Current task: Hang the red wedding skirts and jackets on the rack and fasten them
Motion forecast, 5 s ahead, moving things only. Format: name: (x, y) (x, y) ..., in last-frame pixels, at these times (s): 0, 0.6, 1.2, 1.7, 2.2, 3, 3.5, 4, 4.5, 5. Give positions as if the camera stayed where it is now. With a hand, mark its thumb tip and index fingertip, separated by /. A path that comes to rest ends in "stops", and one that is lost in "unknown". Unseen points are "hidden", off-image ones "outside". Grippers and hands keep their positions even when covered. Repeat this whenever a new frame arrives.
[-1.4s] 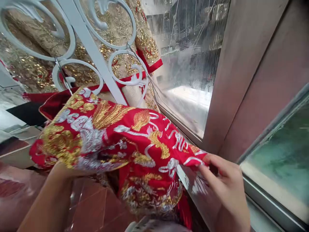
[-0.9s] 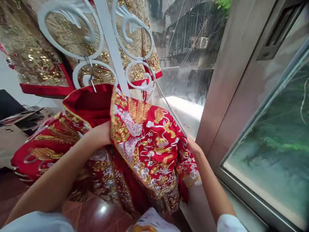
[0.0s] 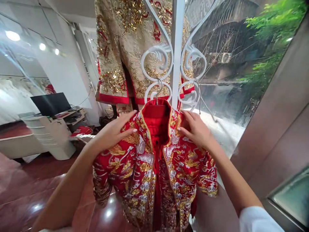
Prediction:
red embroidered wedding jacket: (157, 161) (157, 170) (160, 166) (161, 162) (158, 157) (159, 155) (158, 146) stops
left hand: (133, 128)/(134, 110) (131, 115)/(127, 120) (160, 149)/(159, 156) (161, 165)/(157, 163) (163, 173)/(165, 173) (88, 153)/(89, 148) (143, 216)/(144, 216) outside (164, 231)/(160, 226) (171, 229)/(167, 217)
right hand: (180, 128)/(181, 115) (183, 111)/(188, 122) (179, 147)/(179, 150) (173, 153)/(176, 158) (161, 156)/(162, 164) (190, 200)/(194, 196) (183, 216)/(185, 208) (185, 212)/(186, 208) outside/(178, 218) (177, 231)/(180, 219)

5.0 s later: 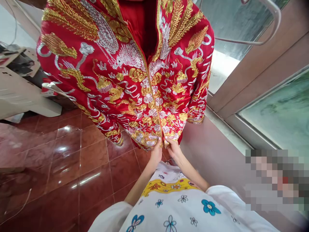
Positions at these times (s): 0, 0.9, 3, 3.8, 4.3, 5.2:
red embroidered wedding jacket: (145, 81) (144, 80) (144, 80) (144, 90) (139, 85) (117, 56)
right hand: (165, 137)/(167, 133) (163, 137)/(166, 133) (156, 123)/(160, 128) (150, 105)/(153, 112) (137, 24)/(138, 49) (176, 9)/(192, 25)

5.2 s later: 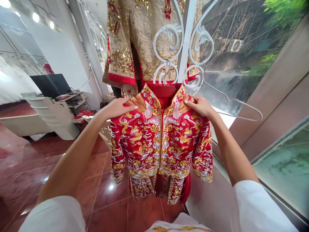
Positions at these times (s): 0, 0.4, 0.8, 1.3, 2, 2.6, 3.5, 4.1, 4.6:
red embroidered wedding jacket: (162, 135) (170, 136) (166, 172) (168, 180) (182, 171) (182, 171) (182, 171) (182, 171) hidden
white wire hanger: (222, 102) (222, 102) (222, 102) (222, 102) (197, 99) (206, 100) (171, 97) (159, 99) (159, 99)
right hand: (184, 101)/(193, 106) (193, 104)/(202, 111) (187, 150)/(191, 154) (182, 157)/(186, 160) (202, 101)/(206, 93) (186, 96)/(188, 108) (157, 107)/(152, 109) (202, 189)/(197, 189) unknown

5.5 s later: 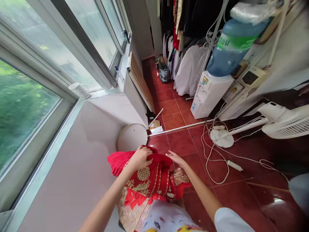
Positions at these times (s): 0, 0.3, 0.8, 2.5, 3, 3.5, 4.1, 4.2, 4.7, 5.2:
red pleated wedding skirt: (147, 180) (147, 177) (143, 189) hidden hidden hidden hidden hidden hidden hidden
left hand: (152, 161)/(151, 161) (134, 191)/(138, 192) (109, 229)/outside unknown
right hand: (166, 155)/(168, 150) (154, 160)/(154, 140) (139, 146)/(137, 147) unknown

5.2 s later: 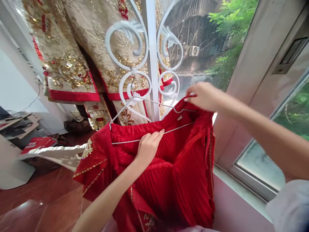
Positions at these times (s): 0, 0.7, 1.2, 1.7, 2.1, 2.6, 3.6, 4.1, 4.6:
white wire hanger: (145, 119) (144, 116) (144, 116) (134, 120) (135, 118) (137, 119) (136, 119) (136, 118) (138, 118)
red pleated wedding skirt: (159, 174) (159, 174) (160, 172) (145, 177) (150, 176) (152, 169) (153, 169) (161, 164) (162, 170)
left hand: (155, 137)/(163, 130) (155, 139)/(159, 130) (95, 139)/(96, 146) unknown
right hand: (186, 101)/(188, 104) (169, 113)/(175, 116) (148, 104)/(140, 99) (145, 107)/(137, 101) (139, 107)/(134, 103) (164, 112)/(174, 121) (194, 125)/(191, 109) (219, 116)/(211, 115) (187, 130)/(183, 111)

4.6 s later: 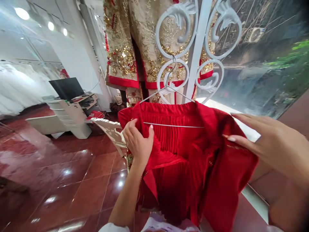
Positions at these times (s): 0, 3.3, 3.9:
white wire hanger: (169, 108) (160, 105) (167, 109)
red pleated wedding skirt: (183, 161) (153, 149) (160, 154)
left hand: (155, 126)/(144, 119) (136, 102)/(125, 113) (168, 129)/(170, 130)
right hand: (223, 130)/(222, 108) (169, 91)/(163, 95) (205, 108)/(202, 112)

